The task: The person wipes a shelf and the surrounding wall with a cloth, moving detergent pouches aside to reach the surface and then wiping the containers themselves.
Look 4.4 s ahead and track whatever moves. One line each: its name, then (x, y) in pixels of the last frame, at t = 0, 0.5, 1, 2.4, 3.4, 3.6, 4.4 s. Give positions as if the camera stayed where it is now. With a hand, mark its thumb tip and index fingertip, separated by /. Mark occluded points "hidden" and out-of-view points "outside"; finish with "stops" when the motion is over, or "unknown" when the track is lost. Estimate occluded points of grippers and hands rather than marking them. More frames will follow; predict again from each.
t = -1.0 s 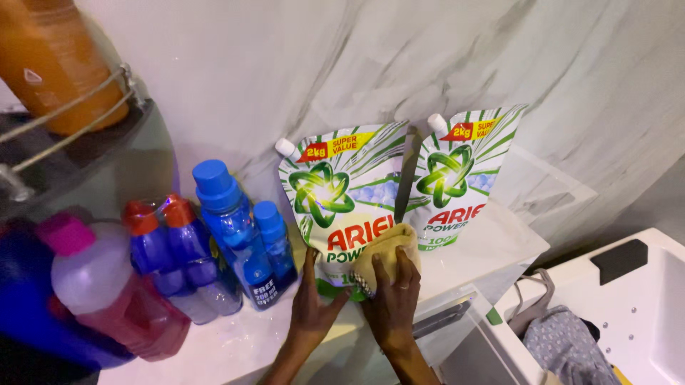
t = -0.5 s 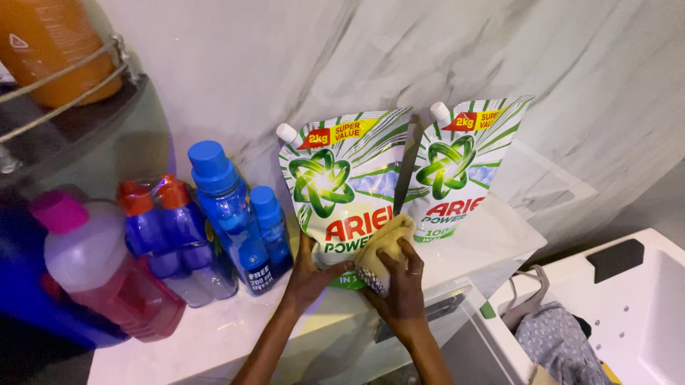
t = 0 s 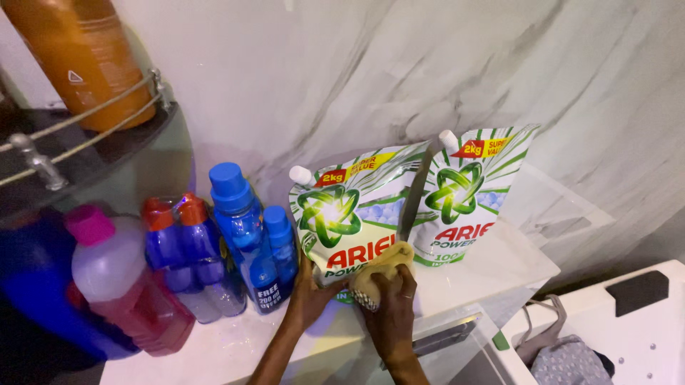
white and green Ariel detergent pouch: (353, 219) (354, 216) (349, 220) (355, 205) (354, 199) (353, 203) (352, 206)
yellow cleaning cloth: (381, 269) (381, 263) (384, 261) (366, 220) (344, 234) (342, 262) (348, 189)
left hand: (350, 282)/(319, 239) (350, 282)/(310, 251) (345, 309)/(327, 263) (306, 163)/(307, 156) (324, 135)/(326, 137) (320, 137)/(322, 140) (317, 138)/(320, 135)
right hand: (359, 300)/(378, 273) (358, 289)/(381, 263) (375, 288)/(384, 264) (353, 250)/(349, 217) (328, 259)/(314, 230) (332, 300)/(315, 273) (353, 226)/(336, 189)

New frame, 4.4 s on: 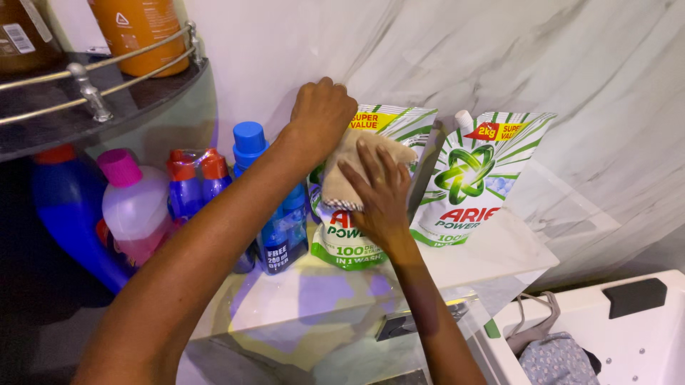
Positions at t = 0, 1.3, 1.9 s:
yellow cleaning cloth: (362, 168) (387, 156) (389, 228)
right hand: (363, 205)/(350, 166) (382, 187)/(388, 150) (382, 257)/(396, 222)

